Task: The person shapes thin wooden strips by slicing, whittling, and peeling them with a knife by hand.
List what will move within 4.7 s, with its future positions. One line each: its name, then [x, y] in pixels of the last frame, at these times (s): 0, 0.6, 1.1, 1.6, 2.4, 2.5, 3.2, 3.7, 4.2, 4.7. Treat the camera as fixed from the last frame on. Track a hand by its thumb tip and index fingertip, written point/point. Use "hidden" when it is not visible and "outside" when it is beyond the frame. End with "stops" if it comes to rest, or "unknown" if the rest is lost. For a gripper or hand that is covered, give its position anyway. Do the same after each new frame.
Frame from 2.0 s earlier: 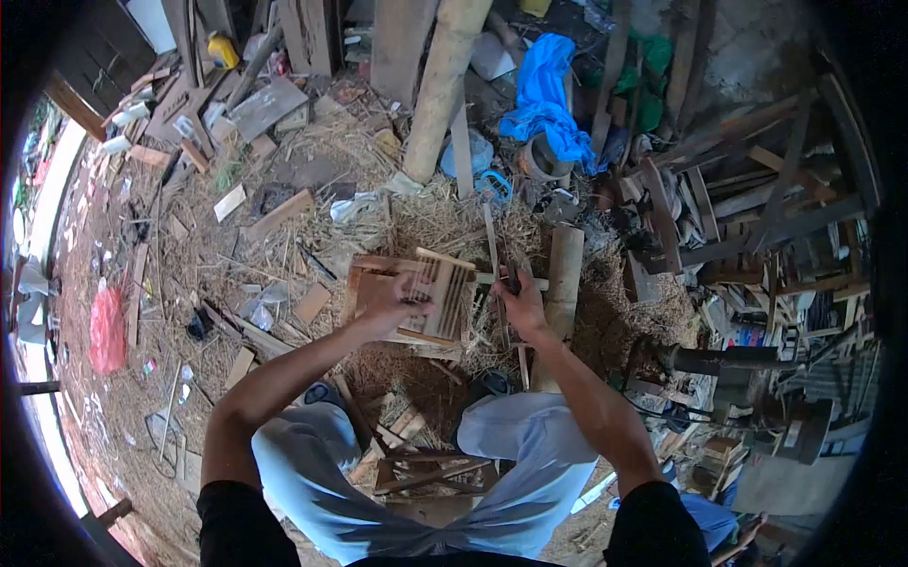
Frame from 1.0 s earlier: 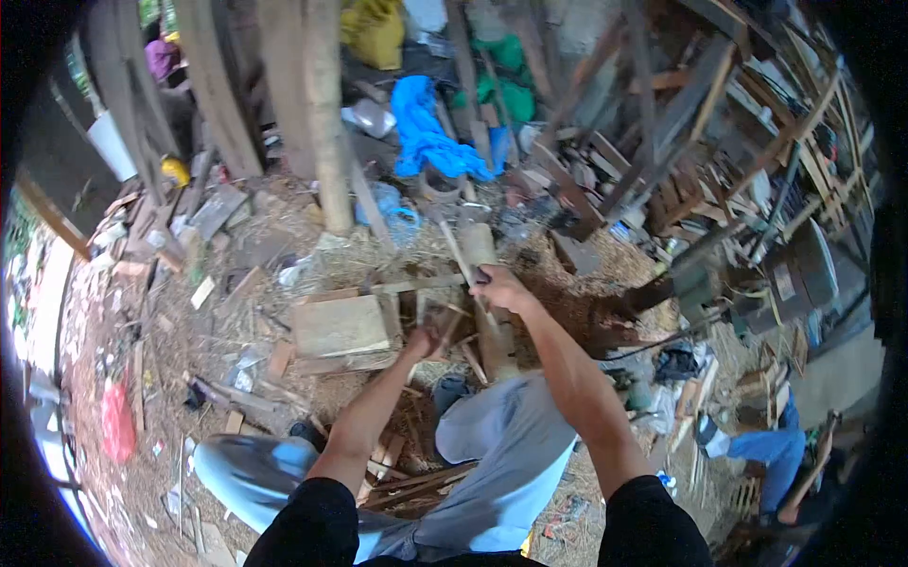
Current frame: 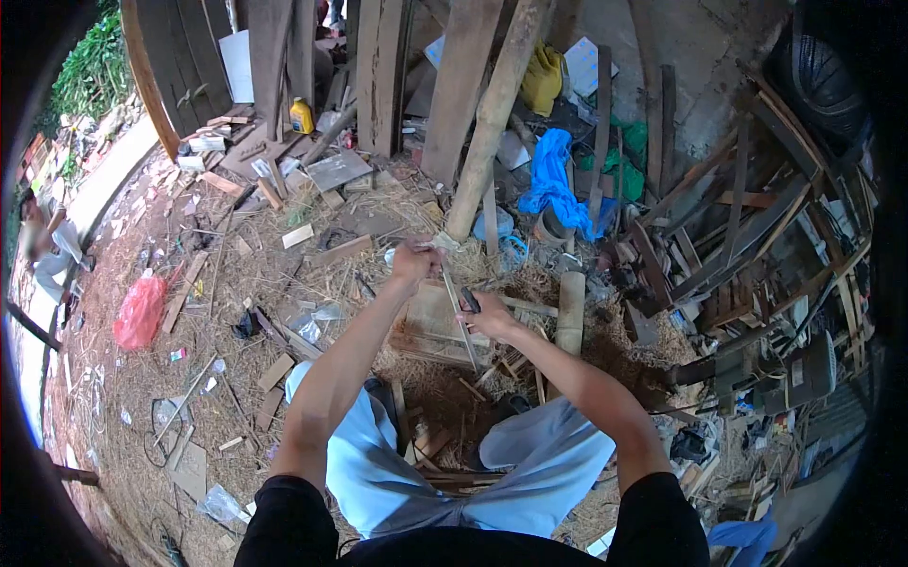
black-handled knife: [465, 293] [512, 259] [511, 251] [553, 253] [523, 259] [518, 264] [504, 279] [582, 260] [514, 256] [562, 235]
thin pale wooden strip: [458, 309] [468, 269] [486, 278] [516, 293] [510, 256] [510, 258] [523, 258] [514, 243] [511, 257] [496, 266]
left hand: [441, 246]/[433, 236] [464, 248]/[467, 239] [482, 262]/[487, 251] [507, 311]/[504, 307] [501, 270]/[512, 271] [503, 272]/[512, 280] [516, 285]/[519, 297] [498, 274]/[507, 269] [503, 288]/[510, 293] [490, 288]/[505, 293]
right hand: [457, 317]/[461, 308] [518, 272]/[504, 273] [498, 277]/[498, 268] [524, 261]/[531, 255] [526, 266]/[527, 262] [525, 271]/[525, 267] [531, 276]/[535, 279] [576, 266]/[579, 272] [537, 259]/[538, 261] [560, 243]/[566, 252]

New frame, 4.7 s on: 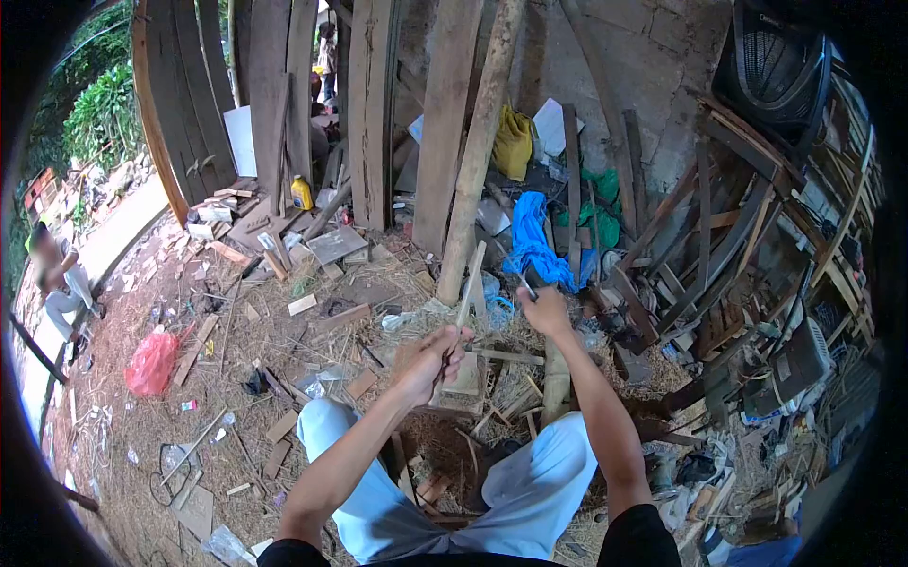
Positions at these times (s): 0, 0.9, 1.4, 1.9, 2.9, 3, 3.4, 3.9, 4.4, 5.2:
black-handled knife: [526, 286] [499, 294] [457, 306] [474, 296] [453, 312] [468, 301] [551, 283] [508, 289] [463, 314] [481, 311]
thin pale wooden strip: [461, 315] [454, 314] [460, 287] [472, 303] [474, 300] [474, 309] [481, 325] [462, 308] [467, 304] [423, 293]
left hand: [456, 333]/[471, 337] [444, 330]/[442, 324] [446, 316]/[449, 318] [461, 323]/[467, 331] [464, 320]/[470, 320] [464, 325]/[470, 320] [459, 346]/[469, 344] [455, 317]/[468, 319] [460, 325]/[468, 330] [443, 312]/[453, 308]
right hand: [524, 293]/[533, 301] [492, 312]/[487, 298] [480, 312]/[479, 309] [498, 296]/[501, 299] [478, 316]/[482, 317] [490, 307]/[494, 310] [550, 291]/[561, 296] [515, 298]/[517, 301] [491, 310]/[493, 313] [464, 326]/[464, 326]

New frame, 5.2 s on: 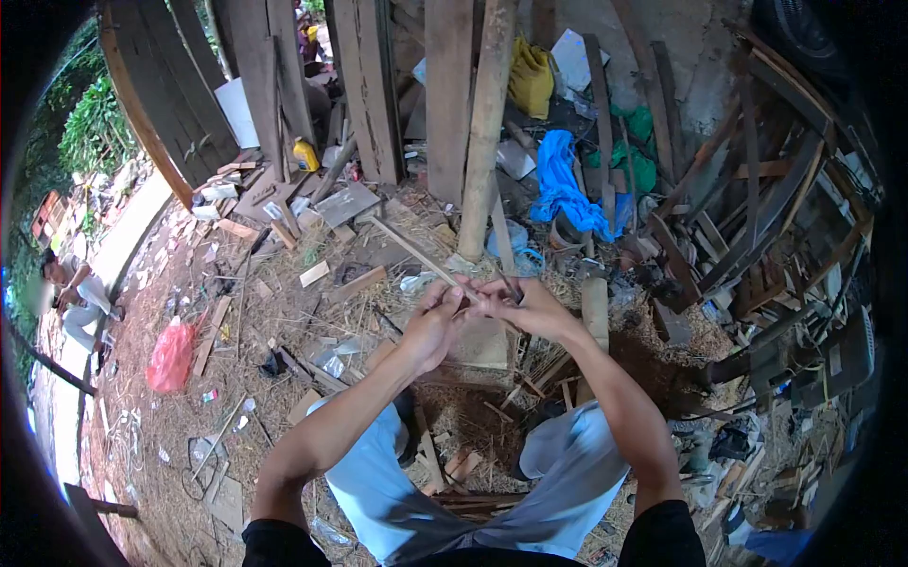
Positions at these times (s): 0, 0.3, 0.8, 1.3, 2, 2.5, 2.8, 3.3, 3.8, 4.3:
black-handled knife: [505, 283] [505, 273] [561, 232] [476, 291] [486, 288] [612, 295] [518, 277] [434, 276] [444, 263] [478, 273]
thin pale wooden strip: [431, 265] [456, 280] [486, 280] [491, 272] [504, 279] [471, 281] [467, 326] [436, 329] [442, 300] [474, 312]
wooden-handled claw hammer: [540, 312] [540, 312] [540, 312] [540, 312] [540, 312] [540, 312] [540, 312] [540, 312] [537, 307] [522, 292]
left hand: [457, 288]/[470, 282] [460, 311]/[460, 299] [471, 311]/[469, 309] [480, 303]/[490, 311] [488, 307]/[494, 306] [454, 310]/[459, 308] [458, 300]/[450, 296] [435, 271]/[438, 276] [447, 261]/[453, 270] [480, 273]/[483, 275]
right hand: [484, 305]/[484, 303] [514, 296]/[517, 285] [560, 248]/[555, 224] [505, 286]/[508, 288] [518, 292]/[521, 295] [603, 298]/[610, 296] [511, 291]/[513, 290] [464, 283]/[460, 282] [525, 318]/[522, 305] [494, 283]/[500, 279]

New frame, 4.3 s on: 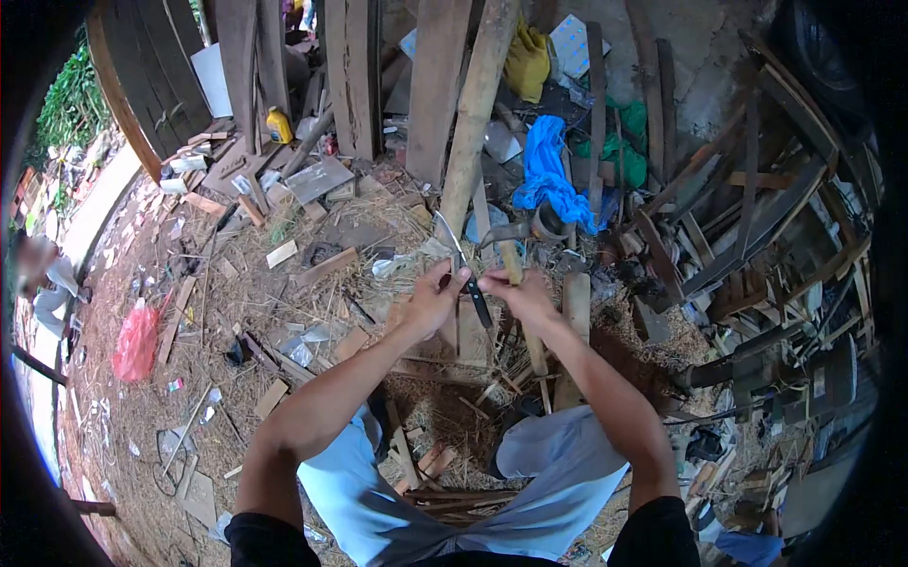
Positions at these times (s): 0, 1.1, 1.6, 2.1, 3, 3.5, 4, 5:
black-handled knife: [464, 268] [452, 274] [441, 261] [470, 282] [449, 261] [463, 269] [467, 270] [468, 292]
thin pale wooden strip: [458, 312] hidden [456, 291] [465, 315] [459, 306] [469, 300] stops
wooden-handled claw hammer: [522, 302] [499, 308] [515, 307] [513, 297] [516, 297] [519, 296] [512, 297] [507, 296]
left hand: [467, 268]/[469, 270] [438, 255]/[454, 265] [430, 255]/[438, 275] [467, 272]/[466, 285] [455, 271]/[456, 269] [470, 288]/[465, 280] [463, 285]/[467, 278] [464, 301]/[465, 291]
right hand: [481, 280]/[487, 275] [457, 296]/[458, 298] [474, 291]/[474, 294] [467, 301]/[470, 287] [474, 292]/[473, 283] [471, 290]/[469, 281] [472, 305]/[475, 296] [473, 303]/[477, 296]

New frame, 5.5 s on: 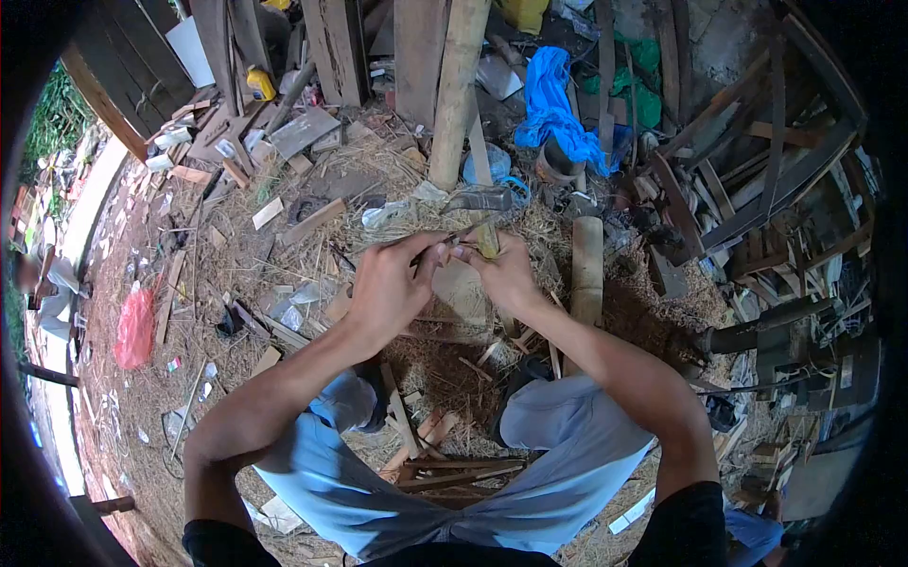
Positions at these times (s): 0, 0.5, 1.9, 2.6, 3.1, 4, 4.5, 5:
black-handled knife: [448, 241] [448, 240] [437, 212] [438, 215] [446, 208] [437, 223] [420, 226] [418, 215]
thin pale wooden strip: [453, 255] [452, 255] [438, 241] [439, 244] [440, 242] [441, 243] [444, 240] [439, 234]
wooden-handled claw hammer: [488, 247] [489, 244] [553, 199] [460, 208] [445, 205] [458, 220] [463, 217] [474, 211]
left hand: [438, 254]/[441, 238] [435, 252]/[440, 237] [421, 224]/[424, 219] [415, 230]/[419, 229] [414, 234]/[419, 232] [422, 236]/[423, 229] [418, 237]/[397, 233] [418, 232]/[399, 223]
right hand: [456, 253]/[464, 246] [457, 253]/[463, 244] [538, 186]/[529, 187] [471, 248]/[478, 199] [474, 255]/[482, 234] [485, 263]/[485, 236] [470, 248]/[483, 247] [487, 240]/[495, 237]

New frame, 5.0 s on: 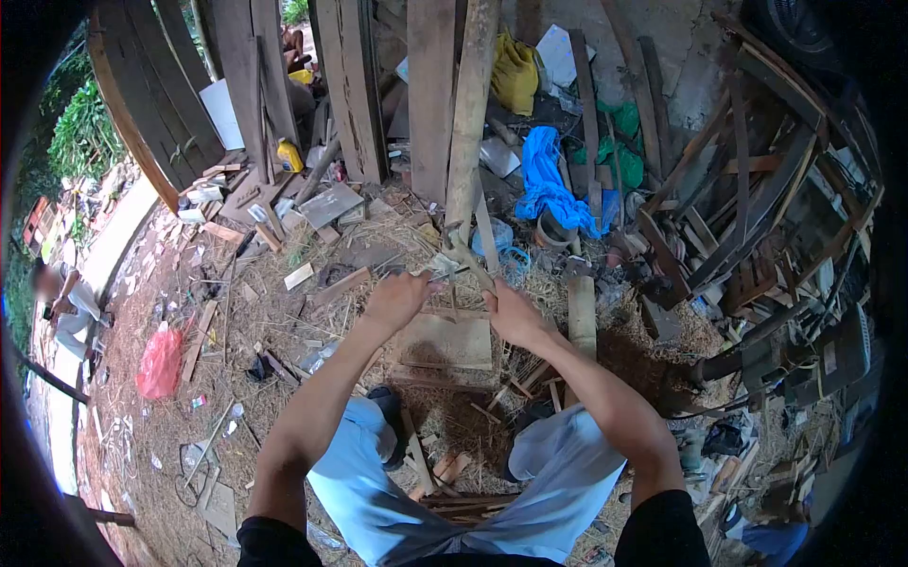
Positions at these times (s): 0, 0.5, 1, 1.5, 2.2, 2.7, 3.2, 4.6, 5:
black-handled knife: [437, 278] [438, 285] [439, 285] [445, 291] [443, 295] [452, 305] [454, 311] [458, 291] [446, 297]
thin pale wooden strip: [453, 292] [455, 295] [454, 295] [455, 301] [451, 291] [461, 288] [466, 289] [436, 275] [420, 270]
wooden-handled claw hammer: [478, 274] [482, 275] [482, 258] [484, 263] [482, 266] [476, 280] [495, 321] [519, 329] [525, 309]
left hand: [437, 290]/[422, 284] [432, 295]/[419, 287] [431, 299]/[419, 291] [438, 305]/[425, 297] [436, 308]/[425, 300] [446, 318]/[439, 305] [448, 323]/[444, 307] [458, 300]/[453, 301] [444, 281]/[449, 293]
right hand: [488, 294]/[494, 293] [492, 297]/[499, 295] [484, 286]/[490, 288] [483, 289]/[491, 288] [477, 294]/[486, 298] [476, 301]/[485, 301] [483, 325]/[490, 324] [507, 334]/[518, 343] [512, 307]/[529, 304]

